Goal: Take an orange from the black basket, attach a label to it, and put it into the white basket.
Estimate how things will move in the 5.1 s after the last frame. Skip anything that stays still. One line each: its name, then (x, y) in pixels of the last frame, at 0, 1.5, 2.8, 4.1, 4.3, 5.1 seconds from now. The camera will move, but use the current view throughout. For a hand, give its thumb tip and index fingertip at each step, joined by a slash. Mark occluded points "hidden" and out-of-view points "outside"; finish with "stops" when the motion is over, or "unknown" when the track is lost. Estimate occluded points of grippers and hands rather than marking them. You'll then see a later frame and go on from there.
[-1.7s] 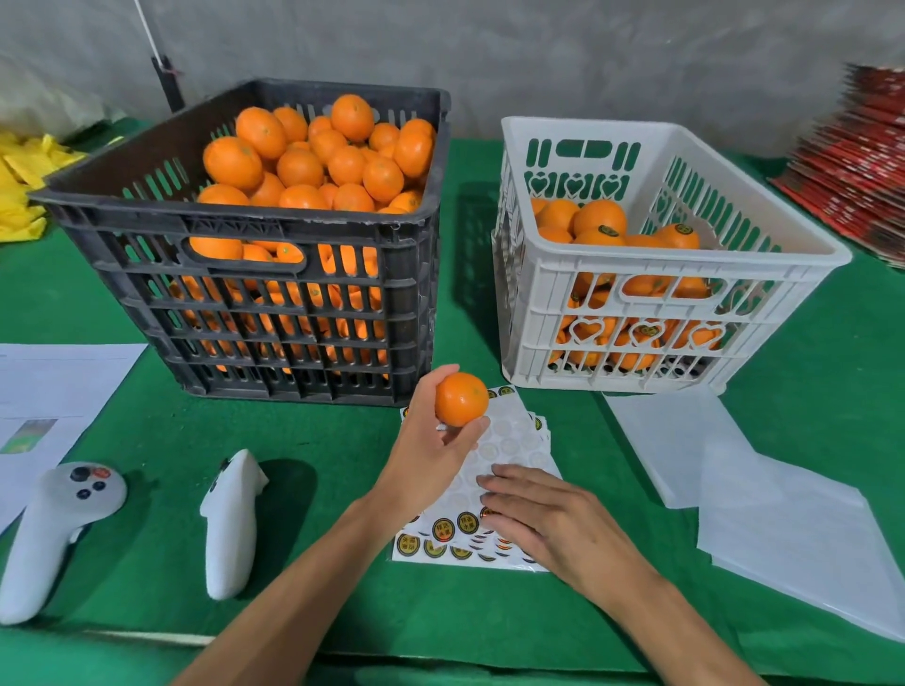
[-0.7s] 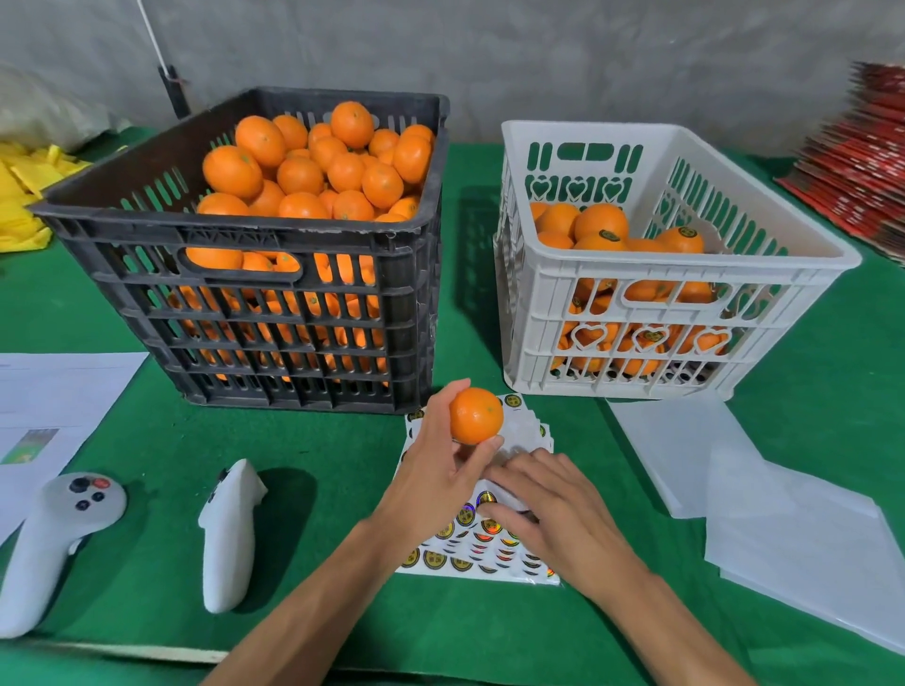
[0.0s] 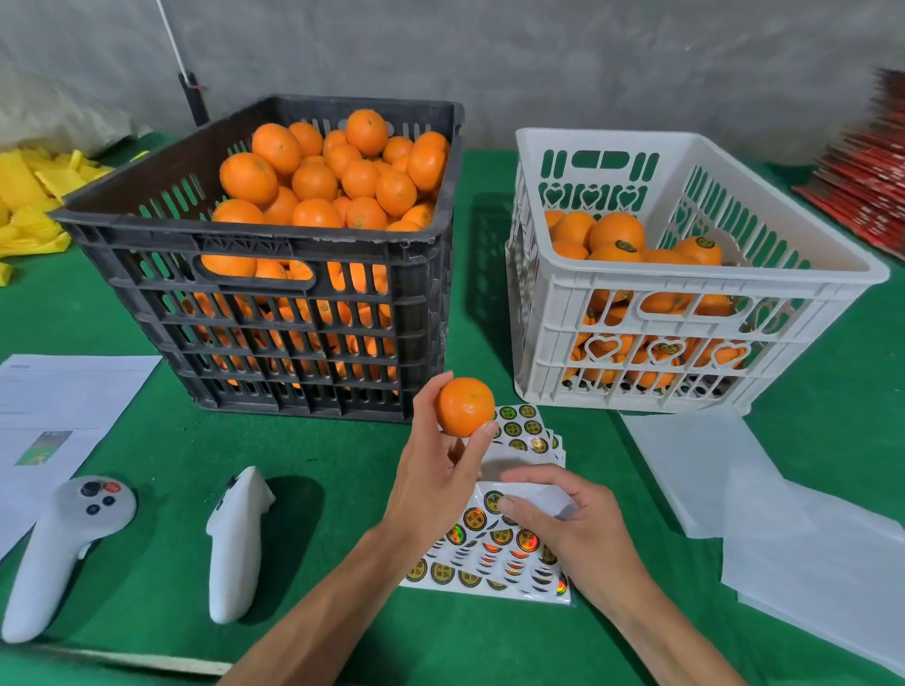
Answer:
orange: (464, 407) (476, 404) (481, 405) (584, 285) (679, 206) (660, 225)
left hand: (492, 425)/(452, 377) (499, 421)/(459, 370) (500, 423)/(472, 375) (603, 253)/(619, 239) (697, 151)/(728, 152) (300, 260)/(271, 276)
right hand: (504, 500)/(507, 472) (484, 508)/(483, 488) (502, 504)/(502, 493) (634, 273)/(631, 237) (716, 185)/(721, 150) (314, 156)/(323, 141)

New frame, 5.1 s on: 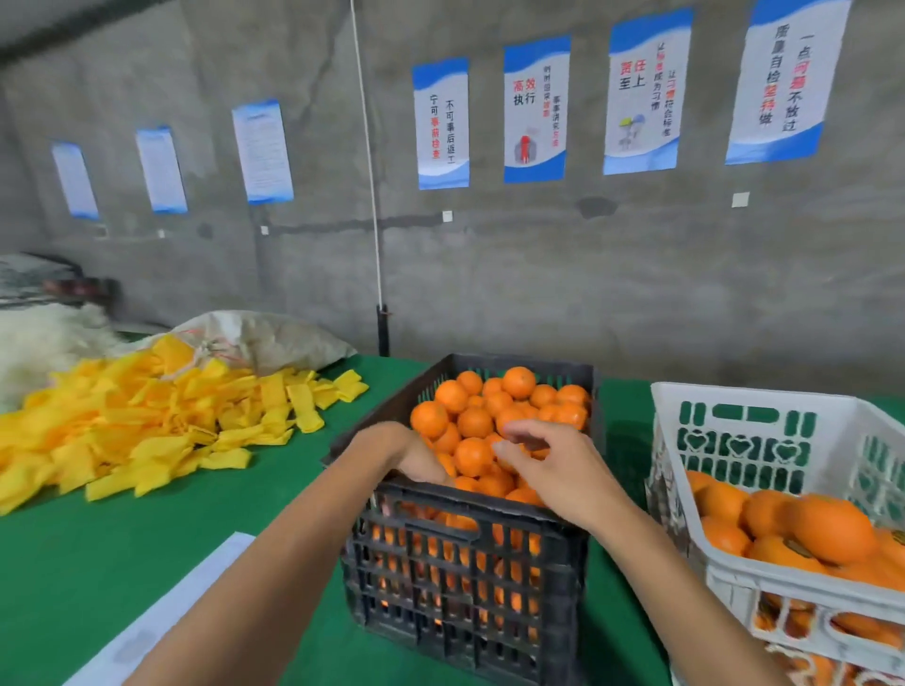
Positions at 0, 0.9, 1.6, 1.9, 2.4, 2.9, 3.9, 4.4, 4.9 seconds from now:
orange: hidden hidden (601, 523) outside outside outside outside (711, 625) (727, 637)
round sticker: hidden hidden hidden hidden hidden hidden hidden (746, 662) (794, 643)
left hand: (466, 509)/(436, 511) (498, 489)/(490, 484) (623, 574)/(596, 483) outside/(642, 658) outside/(619, 669) outside/(616, 667) outside (749, 681)/(734, 582) outside/(770, 596)
right hand: (494, 443)/(499, 426) (513, 434)/(513, 459) (631, 571)/(645, 506) outside/(655, 680) outside outside outside (751, 684)/(769, 607) (797, 677)/(788, 636)

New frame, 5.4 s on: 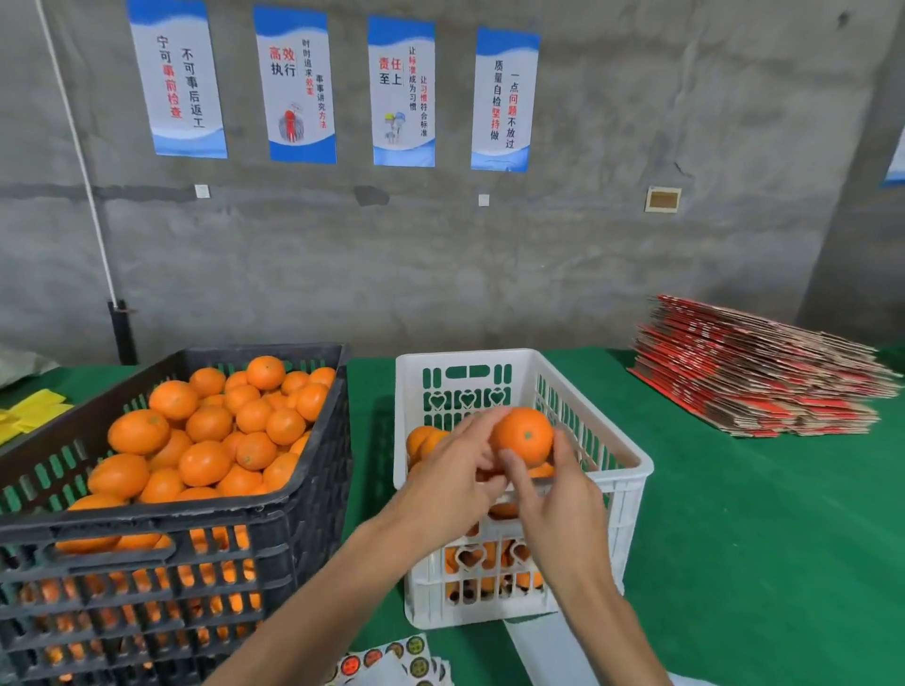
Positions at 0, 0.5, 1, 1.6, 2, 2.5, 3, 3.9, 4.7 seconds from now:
orange: (522, 437) (591, 505) stops
orange: hidden hidden hidden hidden (177, 433) (279, 632) outside outside (452, 417)
left hand: (505, 477)/(512, 406) (352, 439)/(364, 390) (104, 519)/(102, 506) (101, 530)/(126, 497) (184, 459)/(192, 404) (298, 670)/(279, 579) outside/(319, 676) outside/(326, 662) (452, 453)/(454, 386)
right hand: (504, 452)/(537, 422) (369, 435)/(370, 393) (216, 497)/(216, 495) (218, 516)/(240, 508) (176, 410)/(191, 395) (259, 675)/(264, 601) outside outside (447, 406)/(452, 385)

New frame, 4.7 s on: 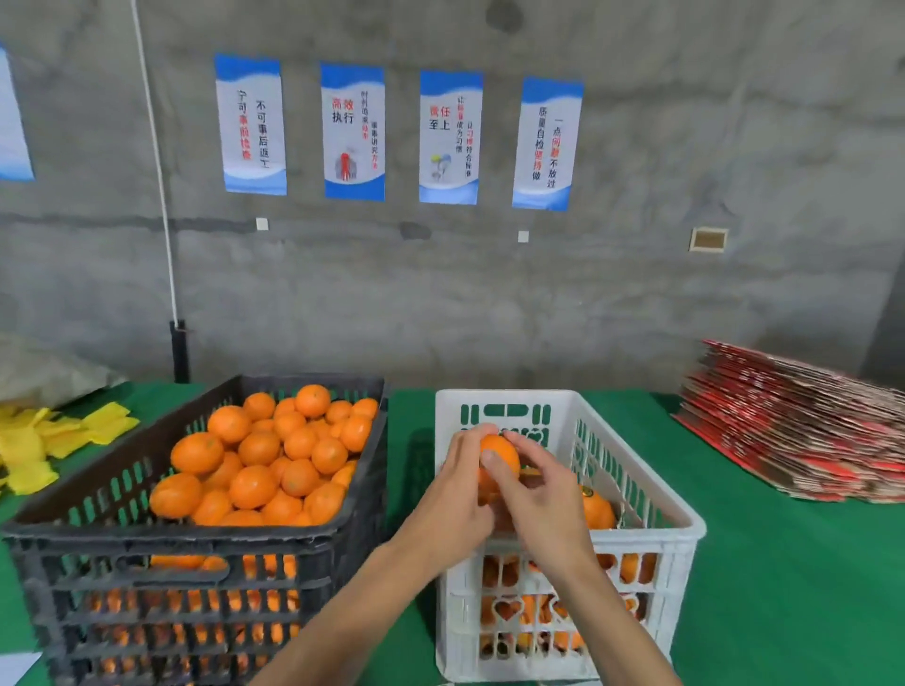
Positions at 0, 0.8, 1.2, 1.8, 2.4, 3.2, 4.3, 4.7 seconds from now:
orange: (495, 460) (468, 476) stops
left hand: (494, 497)/(499, 428) (440, 497)/(428, 456) outside outside outside (293, 483)/(298, 480) unknown
right hand: (493, 450)/(498, 428) (511, 519)/(494, 509) outside outside outside outside (339, 466)/(327, 450) (342, 450)/(356, 428)

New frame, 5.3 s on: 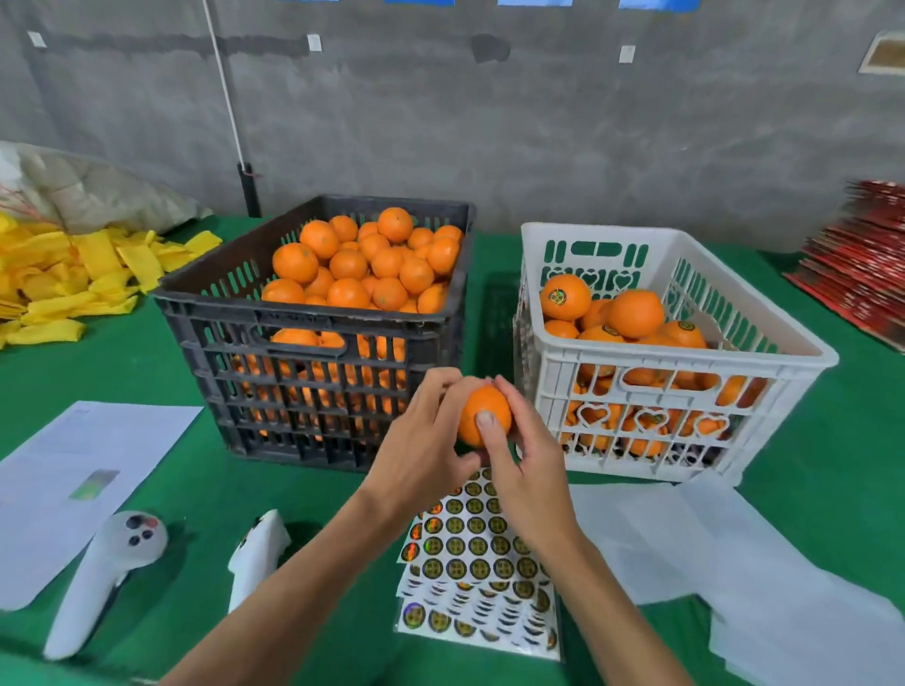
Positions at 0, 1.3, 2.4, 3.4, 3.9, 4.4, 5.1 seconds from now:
orange: (482, 416) (454, 474) (569, 261) hidden hidden hidden hidden
orange: hidden hidden hidden (495, 302) (469, 466) stops
left hand: (486, 444)/(479, 384) (474, 502)/(457, 446) (423, 341)/(414, 354) (513, 356)/(472, 274) (477, 495)/(466, 441) stops
right hand: (484, 413)/(492, 373) (499, 457)/(494, 464) (455, 254)/(462, 234) (504, 321)/(524, 274) (474, 523)/(484, 473) (479, 516)/(481, 495) (498, 477)/(497, 494)

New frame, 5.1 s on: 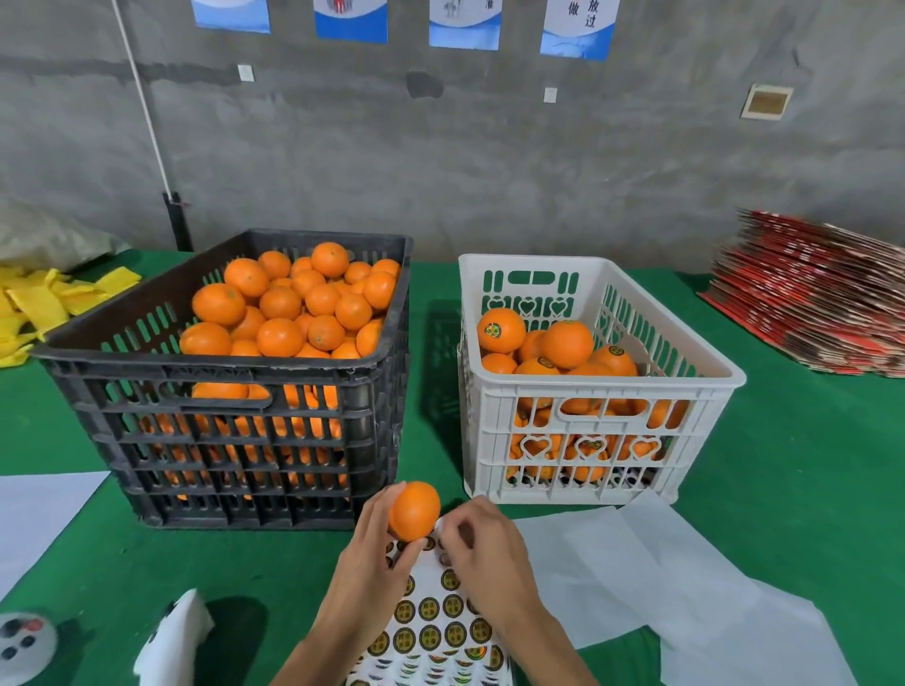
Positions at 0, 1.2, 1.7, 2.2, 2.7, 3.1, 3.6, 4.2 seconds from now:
orange: (413, 511) hidden (569, 305) (569, 305) hidden hidden hidden hidden
orange: hidden hidden hidden hidden (456, 404) (415, 509) (408, 513) (407, 514)
full sheet of round stickers: (431, 597) (431, 597) (431, 597) (431, 597) (431, 597) (431, 597) (420, 610) (415, 619)
left hand: (426, 538)/(408, 482) (360, 312)/(340, 295) unknown
right hand: (444, 521)/(444, 539) (440, 287)/(458, 252) (371, 301)/(381, 271) (382, 299)/(389, 272) (437, 412)/(460, 362) (431, 563)/(439, 517) (425, 570)/(429, 552) (432, 553)/(430, 564)

